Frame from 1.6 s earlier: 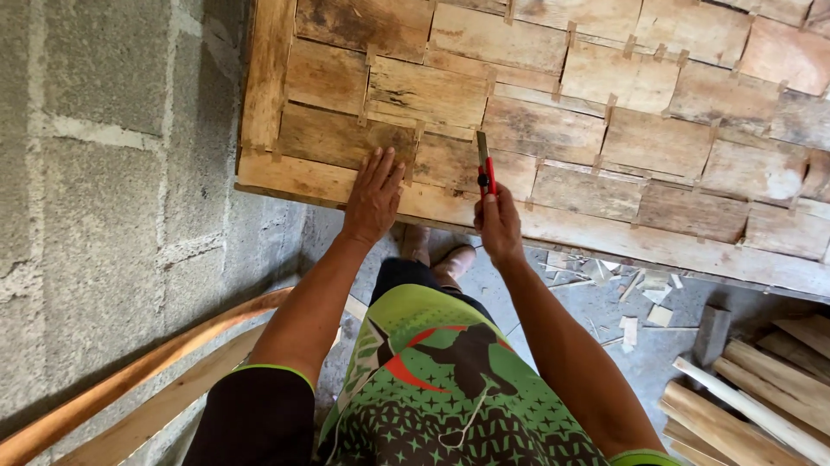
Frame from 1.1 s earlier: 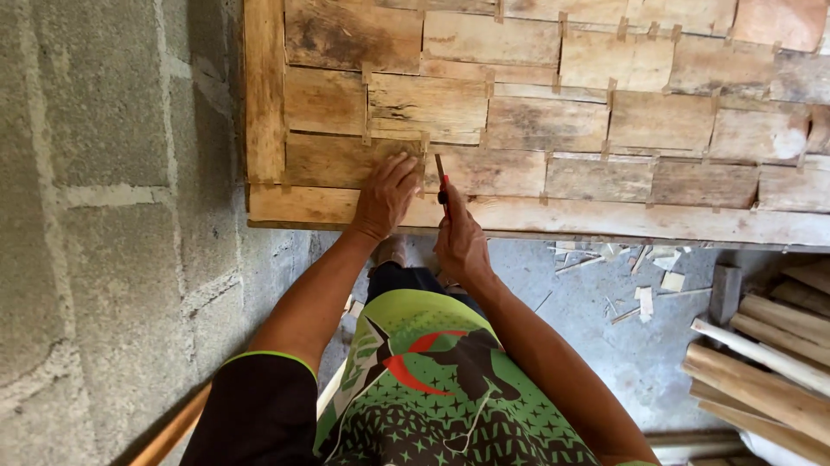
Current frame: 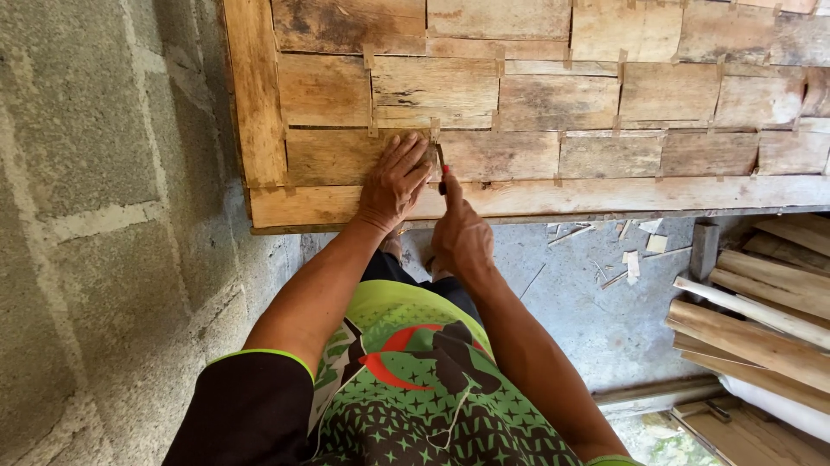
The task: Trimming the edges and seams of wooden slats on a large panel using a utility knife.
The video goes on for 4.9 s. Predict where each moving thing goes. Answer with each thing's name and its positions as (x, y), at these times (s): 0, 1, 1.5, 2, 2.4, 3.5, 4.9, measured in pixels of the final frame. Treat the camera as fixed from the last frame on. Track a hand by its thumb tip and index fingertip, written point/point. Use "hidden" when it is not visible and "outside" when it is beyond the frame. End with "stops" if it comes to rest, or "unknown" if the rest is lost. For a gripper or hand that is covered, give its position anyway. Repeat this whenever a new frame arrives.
red utility knife: (445, 176) (441, 180) (442, 186) (449, 195) (442, 174) (449, 170) (514, 214)
left hand: (428, 172)/(430, 160) (427, 169)/(430, 159) (427, 170)/(430, 159) (425, 172)/(429, 160) (425, 172)/(429, 159) (424, 170)/(427, 158) (448, 230)/(456, 176)
right hand: (452, 215)/(454, 175) (445, 223)/(446, 179) (443, 233)/(445, 188) (453, 234)/(455, 188) (448, 208)/(449, 171) (453, 203)/(455, 161) (513, 245)/(525, 204)

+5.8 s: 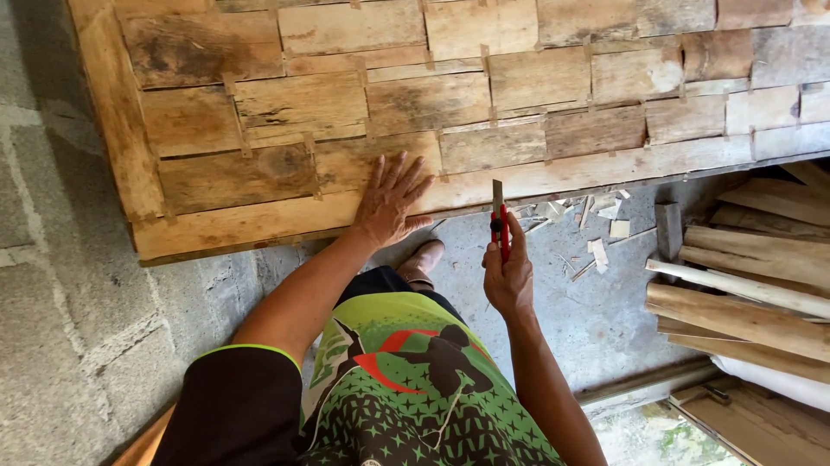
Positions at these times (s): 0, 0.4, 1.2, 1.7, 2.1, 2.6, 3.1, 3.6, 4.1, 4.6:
red utility knife: (499, 223) (569, 222) (578, 205) (563, 192) (611, 177) (691, 179) (685, 163) (678, 159) (623, 166) (589, 164)
left hand: (434, 221)/(431, 173) (459, 216)/(449, 171) (525, 163)/(520, 118) (516, 171)/(506, 127) (534, 184)/(521, 138) (556, 170)/(518, 135) (625, 197)/(609, 156) (612, 205)/(592, 168) (593, 225)/(583, 177) (584, 227)/(571, 184)
right hand: (493, 243)/(511, 212) (562, 246)/(580, 215) (569, 218)/(562, 209) (557, 209)/(555, 205) (608, 185)/(602, 180) (690, 188)/(682, 185) (684, 176)/(695, 151) (683, 177)/(685, 153) (637, 174)/(628, 159) (612, 162)/(597, 160)

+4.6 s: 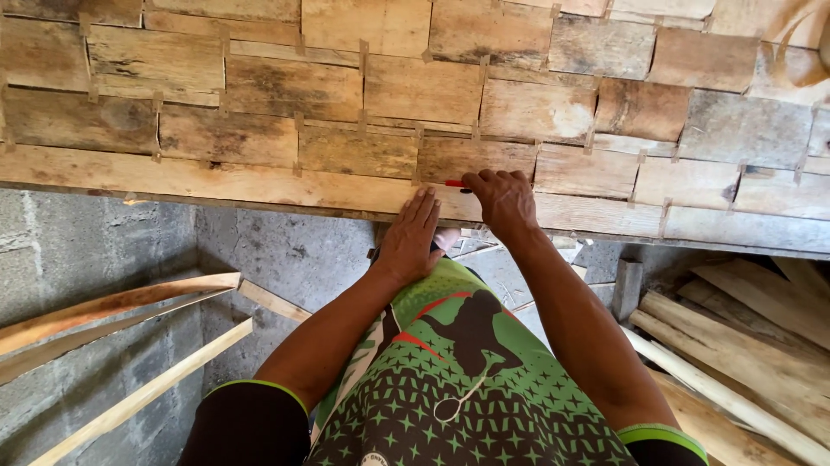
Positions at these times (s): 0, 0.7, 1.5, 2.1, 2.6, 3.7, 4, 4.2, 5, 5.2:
red utility knife: (459, 184) (504, 209) (521, 218) (517, 222) (556, 142) (495, 79) (496, 79) (499, 78) (522, 85) (525, 87)
left hand: (442, 250)/(435, 200) (457, 235)/(448, 183) (448, 193)/(440, 136) (501, 150)/(497, 102) (495, 136)/(485, 83) (478, 97)/(443, 59) stops
right hand: (484, 188)/(468, 181) (514, 221)/(508, 207) (515, 233)/(519, 225) (510, 234)/(517, 222) (559, 149)/(557, 141) (505, 86)/(500, 77) (505, 85)/(502, 78) (510, 83)/(506, 75) (532, 93)/(525, 84) (535, 94)/(529, 84)

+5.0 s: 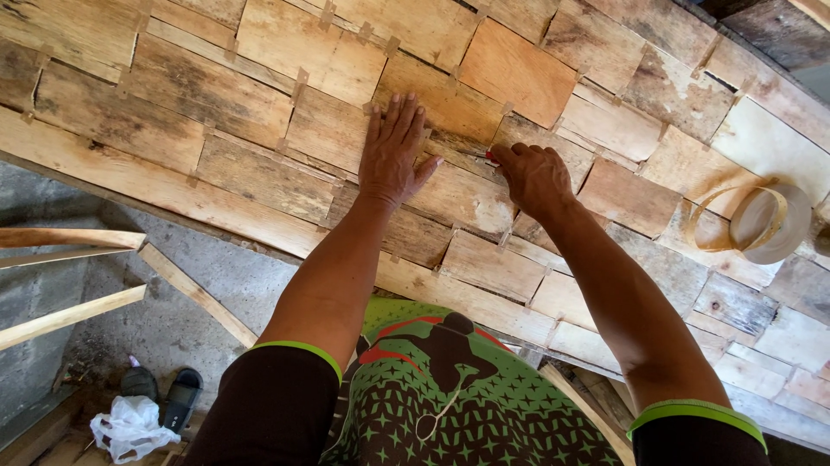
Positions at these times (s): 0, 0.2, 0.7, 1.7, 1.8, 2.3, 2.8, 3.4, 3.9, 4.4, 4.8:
red utility knife: (490, 155) (493, 158) (505, 163) (469, 142) (481, 124) (486, 151) (498, 208) (505, 309) (505, 302) (499, 299) (506, 307)
left hand: (441, 156)/(418, 104) (440, 156)/(418, 104) (440, 159)/(418, 106) (438, 157)/(415, 106) (438, 158)/(414, 106) (428, 152)/(414, 108) (431, 155)/(427, 108) (446, 209)/(459, 154) (502, 246)/(528, 202) (496, 239)/(520, 197) (501, 234)/(524, 196)
right hand: (498, 168)/(493, 155) (500, 169)/(498, 156) (509, 173)/(507, 156) (458, 147)/(466, 153) (459, 137)/(465, 144) (467, 156)/(477, 164) (478, 212)/(486, 214) (495, 296)/(497, 297) (498, 287)/(501, 291) (493, 287)/(495, 291) (498, 293)/(495, 299)

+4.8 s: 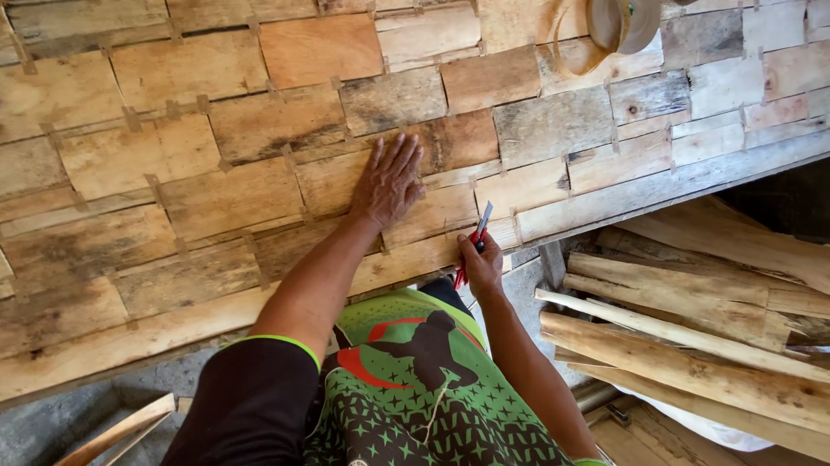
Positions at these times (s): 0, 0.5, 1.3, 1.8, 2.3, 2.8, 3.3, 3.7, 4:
red utility knife: (476, 241) (523, 226) (524, 232) (527, 229) (544, 224) (536, 204) (549, 214) (560, 186) (527, 183)
left hand: (426, 189)/(420, 147) (458, 170)/(439, 132) (478, 201)/(460, 156) (488, 266)/(493, 215) (500, 256)/(491, 214) (491, 276)/(467, 235) (508, 288)/(474, 240) (494, 293)/(470, 246) (491, 299)/(472, 254)
right hand: (462, 235)/(464, 242) (507, 228)/(509, 229) (512, 226)/(512, 229) (516, 226)/(516, 228) (547, 215)/(535, 217) (520, 209)/(531, 196) (538, 213)/(536, 199) (533, 195)/(535, 185) (512, 197)/(514, 190)

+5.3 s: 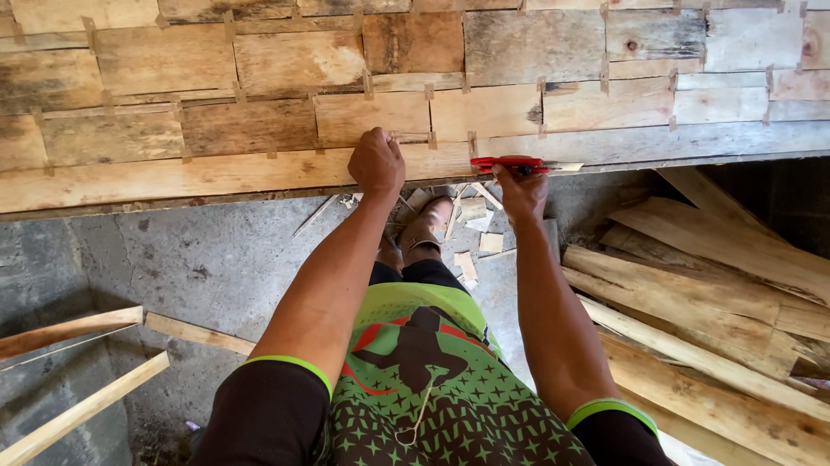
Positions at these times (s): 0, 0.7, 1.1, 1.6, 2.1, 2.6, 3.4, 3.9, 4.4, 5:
red utility knife: (521, 164) (524, 125) (504, 126) (492, 120) (486, 123) (483, 126) (489, 125) (489, 123) (507, 103) (485, 105)
left hand: (393, 139)/(384, 140) (455, 231)/(462, 181) (465, 239)/(468, 183) (479, 235)/(472, 181) (480, 237)/(471, 184) (486, 237)/(472, 184) (483, 237)/(466, 192) (482, 240)/(466, 198) (483, 241)/(462, 206) (483, 244)/(459, 216)
right hand: (493, 165)/(502, 161) (498, 136)/(506, 129) (485, 142)/(492, 136) (474, 144)/(475, 138) (473, 147)/(479, 140) (472, 157)/(477, 146) (481, 144)/(489, 134) (480, 155)/(486, 144) (488, 125)/(488, 120) (472, 126)/(481, 116)

